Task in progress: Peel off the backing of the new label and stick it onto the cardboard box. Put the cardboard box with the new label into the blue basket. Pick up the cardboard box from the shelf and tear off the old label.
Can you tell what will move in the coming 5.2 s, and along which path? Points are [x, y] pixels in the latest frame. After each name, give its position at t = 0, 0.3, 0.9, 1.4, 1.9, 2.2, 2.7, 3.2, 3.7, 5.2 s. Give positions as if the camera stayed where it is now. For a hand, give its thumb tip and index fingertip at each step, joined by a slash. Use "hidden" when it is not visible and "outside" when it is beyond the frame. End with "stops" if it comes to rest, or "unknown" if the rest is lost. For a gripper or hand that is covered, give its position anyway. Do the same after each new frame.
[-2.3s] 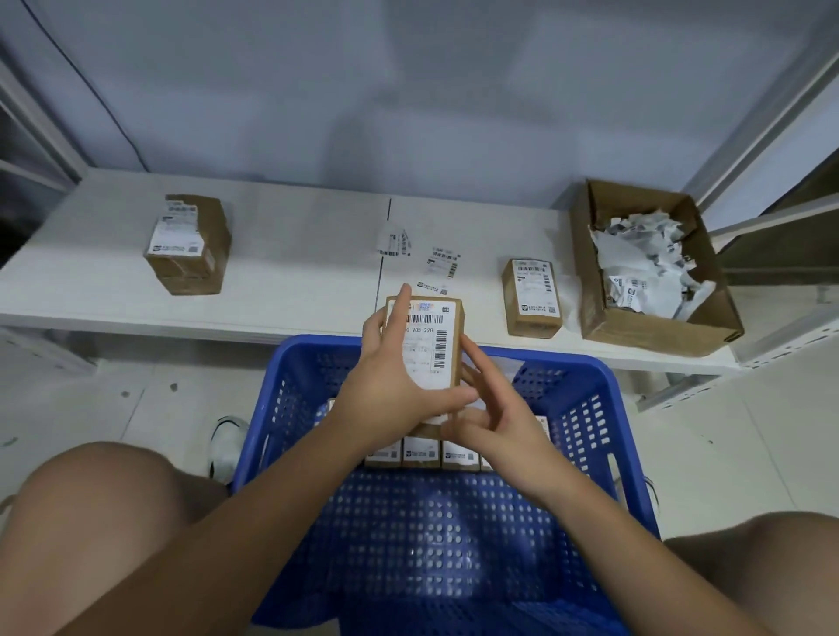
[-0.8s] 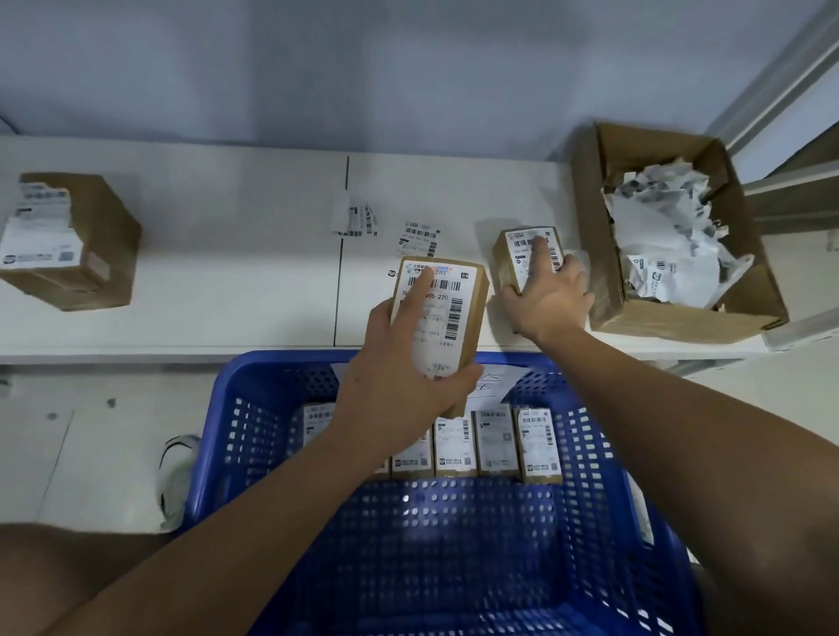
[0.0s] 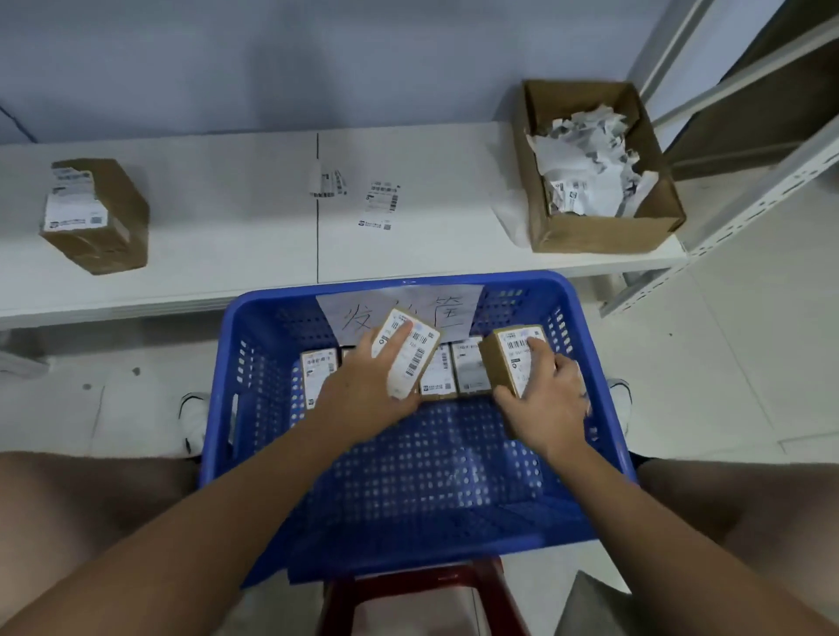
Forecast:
small cardboard box with white label: [402, 355] [435, 397] [465, 417] [482, 428] [485, 425] [477, 422] stops
small cardboard box with white label: [516, 362] [521, 411] [510, 419] [517, 425] [520, 417] [513, 416] stops
taped brown cardboard box with handwriting: [92, 205] [92, 205] [92, 205] [92, 205] [92, 205] [92, 205] [92, 205] [94, 196] outside [350, 225]
small cardboard box with ragged label: [110, 253] [110, 253] [110, 253] [110, 253] [110, 253] [110, 253] [110, 253] [104, 238] [97, 223] [435, 220]
old shipping label with torn corner: [73, 201] [73, 201] [73, 201] [73, 201] [73, 201] [73, 201] [73, 201] [71, 190] outside [334, 222]
left hand: [421, 396]/[401, 321] [456, 428]/[433, 370] [484, 447]/[462, 395] [474, 443]/[468, 405] [486, 444]/[474, 405] [431, 373]/[419, 335] [157, 237]/[129, 205] [119, 206]/[75, 173] outside [368, 255]/[345, 196]
right hand: [498, 384]/[536, 340] [498, 432]/[534, 401] [490, 439]/[519, 413] [520, 441]/[529, 420] [508, 433]/[512, 405] [469, 354]/[469, 320] [206, 234]/[204, 199] [124, 223]/[120, 186] [44, 237]/[89, 178] [408, 241]/[438, 201]

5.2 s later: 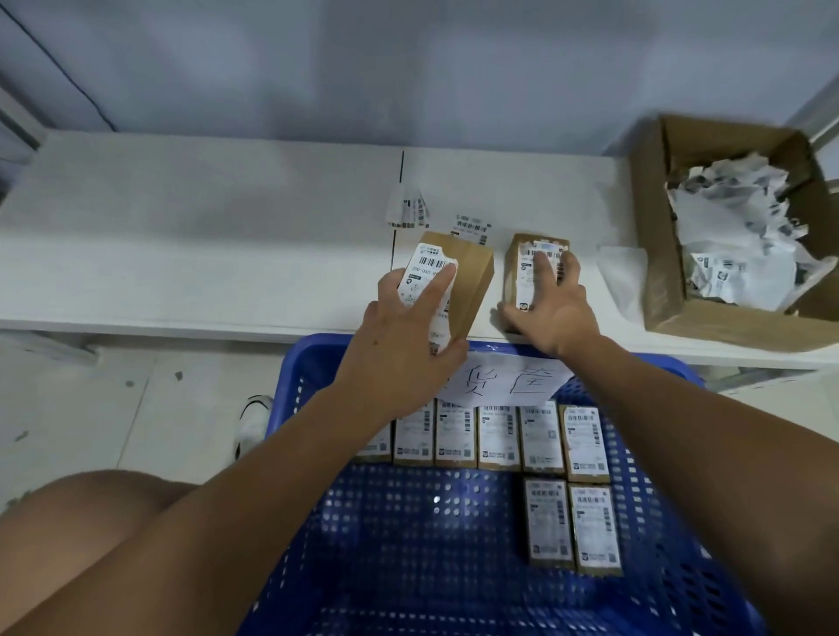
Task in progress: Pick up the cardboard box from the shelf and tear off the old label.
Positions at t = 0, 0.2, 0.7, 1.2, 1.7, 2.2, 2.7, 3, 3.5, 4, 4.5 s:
taped brown cardboard box with handwriting: [443, 291] [454, 278] [529, 331] [534, 307] [539, 281] [536, 268] [537, 268] [534, 264] [532, 262] [532, 270] [527, 273]
small cardboard box with ragged label: [535, 282] [539, 282] [555, 241] hidden hidden hidden hidden hidden hidden hidden hidden
old shipping label with torn corner: [427, 291] [437, 278] [524, 342] [538, 316] [543, 293] [549, 279] [553, 278] [551, 274] [550, 268] [539, 265] [550, 271]
left hand: [463, 336]/[445, 260] [477, 327]/[459, 244] [586, 434]/[540, 293] [558, 372]/[542, 292] [517, 363]/[540, 277] [535, 355]/[543, 264] [535, 358]/[548, 268] [529, 352]/[546, 266] [521, 345]/[537, 264] [527, 329]/[533, 260] [513, 325]/[508, 219]
right hand: [499, 302]/[540, 256] [508, 295]/[551, 243] [556, 350]/[591, 260] [573, 326]/[576, 260] [577, 324]/[567, 267] [538, 355]/[544, 323] [542, 351]/[539, 335] [543, 346]/[539, 344] [561, 330]/[559, 303] [574, 314]/[570, 314] [598, 302]/[595, 302]

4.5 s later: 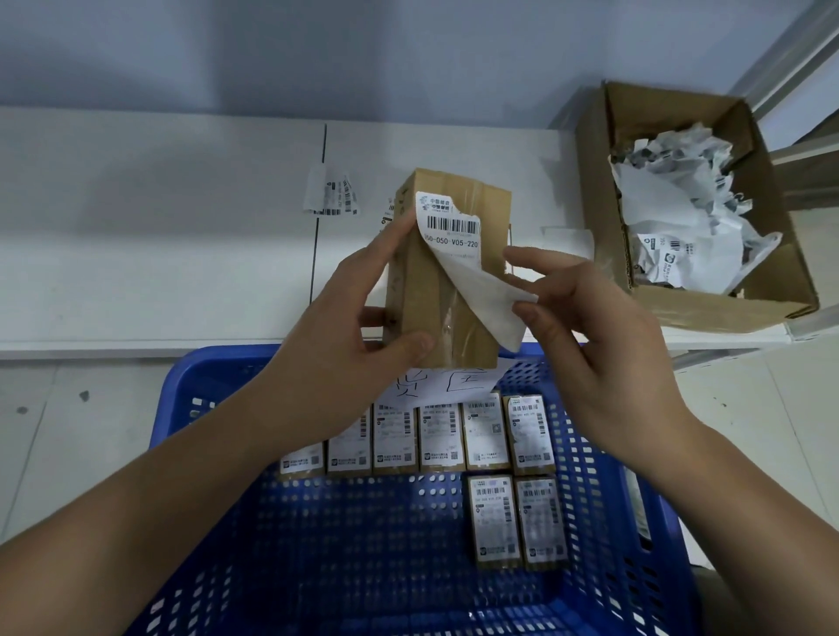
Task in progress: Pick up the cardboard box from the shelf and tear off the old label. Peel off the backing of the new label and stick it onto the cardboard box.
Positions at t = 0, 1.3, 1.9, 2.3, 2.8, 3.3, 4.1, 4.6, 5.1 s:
taped brown cardboard box with handwriting: [448, 269] [486, 299] [472, 297] [502, 288] [496, 304] [493, 304] [472, 294] [308, 248] [286, 263]
old shipping label with torn corner: [469, 268] [586, 266] [720, 225] [697, 200] [670, 195] [664, 189] [672, 204] stops
left hand: [431, 334]/[414, 203] [468, 322]/[488, 233] [459, 316]/[471, 232] [489, 304]/[491, 216] [485, 315]/[490, 234] [477, 321]/[479, 237] [440, 320]/[447, 251] [322, 287]/[332, 234] [255, 235]/[279, 214]
right hand: [530, 302]/[527, 302] [659, 279]/[655, 288] [774, 241]/[790, 254] [743, 239]/[738, 242] [652, 247]/[653, 262] [660, 252]/[664, 241] [434, 367]/[503, 248] unknown

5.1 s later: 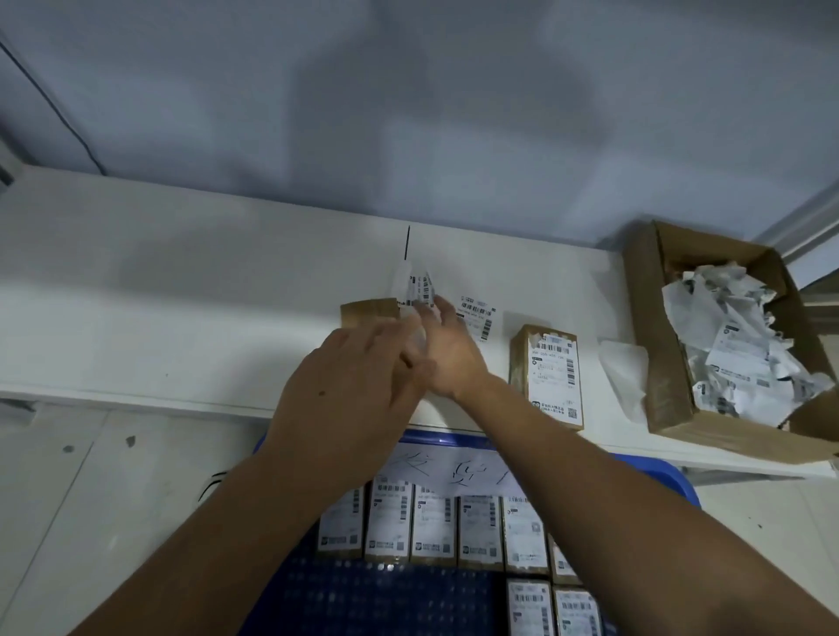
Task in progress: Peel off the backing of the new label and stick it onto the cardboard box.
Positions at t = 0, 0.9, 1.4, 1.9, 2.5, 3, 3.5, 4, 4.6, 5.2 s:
new white shipping label: [414, 288] [509, 381] [569, 462] [592, 489] [573, 457] [587, 439] [591, 434] [597, 423] [593, 420] [571, 451]
left hand: [430, 364]/[419, 331] [520, 428]/[514, 347] [562, 517]/[565, 424] [583, 471]/[595, 427] [562, 433]/[561, 428] [582, 448]/[579, 443] [574, 444]/[586, 455] [592, 455]/[593, 457] [581, 445]/[584, 453] [565, 449]/[557, 453]
right hand: [401, 343]/[416, 302] [543, 403]/[540, 370] [650, 461]/[634, 431] [633, 455]/[611, 455] [585, 484]/[585, 447] [591, 463]/[595, 443] [589, 470]/[592, 453] [601, 462]/[593, 452] [604, 456]/[597, 450] [602, 455]/[609, 460]

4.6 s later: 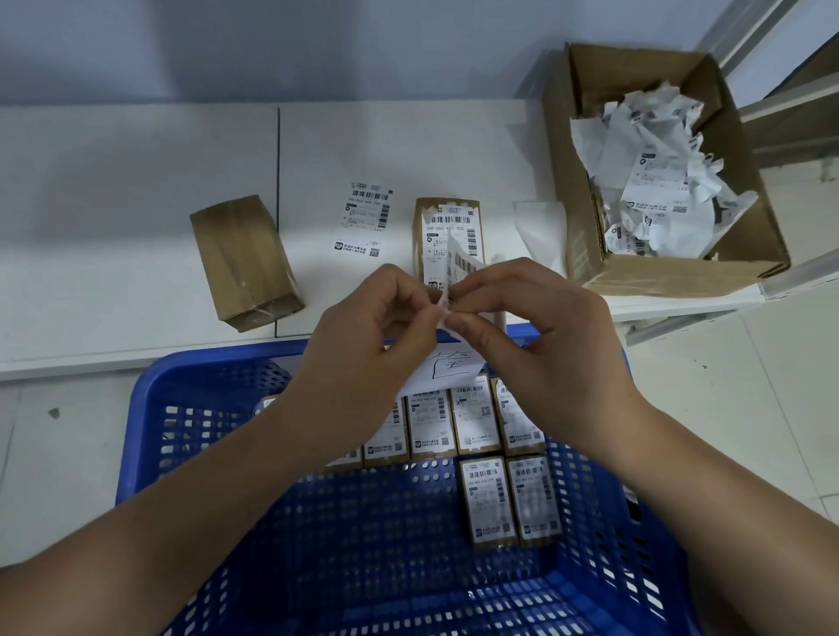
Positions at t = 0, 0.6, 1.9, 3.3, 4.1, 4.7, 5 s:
new white shipping label: [465, 282] [444, 321] [436, 288] [463, 296] [478, 289] [516, 247] [531, 240]
white label backing paper: hidden hidden hidden [397, 299] [409, 294] [390, 267] [387, 260]
left hand: [434, 309]/[436, 317] [419, 318]/[405, 324] [427, 307]/[436, 289] [393, 286]/[425, 279] [409, 299]/[421, 281] [375, 267]/[378, 249] [361, 258]/[359, 238]
right hand: [458, 315]/[454, 311] [462, 316]/[463, 319] [463, 306]/[469, 310] [510, 281]/[520, 292] [512, 282]/[514, 298] [574, 263]/[569, 273] [600, 255]/[593, 265]

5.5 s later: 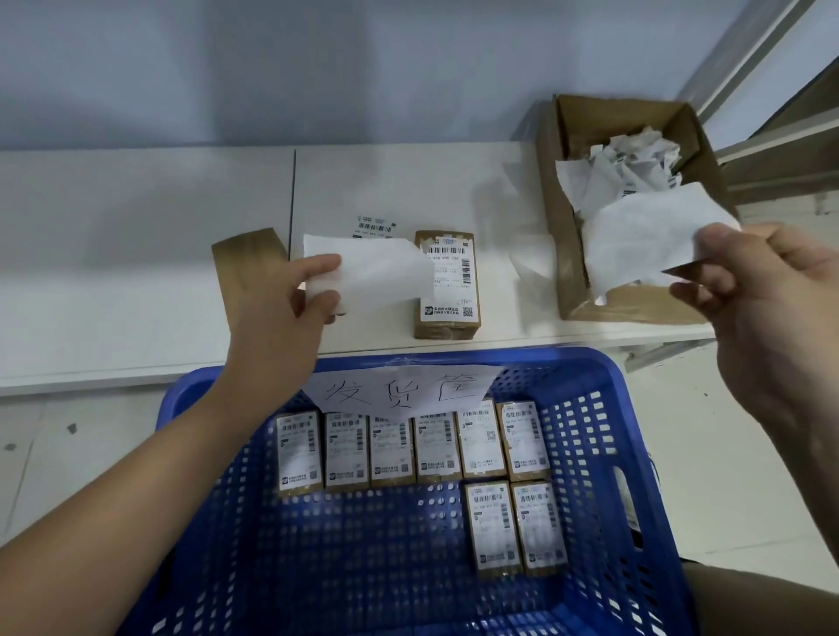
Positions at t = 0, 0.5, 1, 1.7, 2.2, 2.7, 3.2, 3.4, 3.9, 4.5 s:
new white shipping label: [652, 240] [827, 245] outside [688, 242] [412, 321] [394, 296] [381, 309] [395, 309] [402, 327] [412, 331]
white label backing paper: [367, 274] [596, 250] [649, 246] [636, 244] [624, 243] stops
left hand: [328, 288]/[337, 255] [538, 271]/[557, 227] [637, 262]/[609, 256] [594, 298]/[601, 276] [414, 435]/[408, 356] [391, 401]/[380, 323] [362, 348]/[383, 294] [366, 344]/[374, 292] [386, 398]/[387, 281] [382, 389]/[388, 293]
right hand: [701, 227]/[717, 253] outside outside [735, 234]/[729, 257] [442, 330]/[440, 342] [398, 332]/[440, 281] [435, 329]/[445, 266] [425, 338]/[437, 299] [415, 387]/[416, 266] [421, 361]/[427, 280]

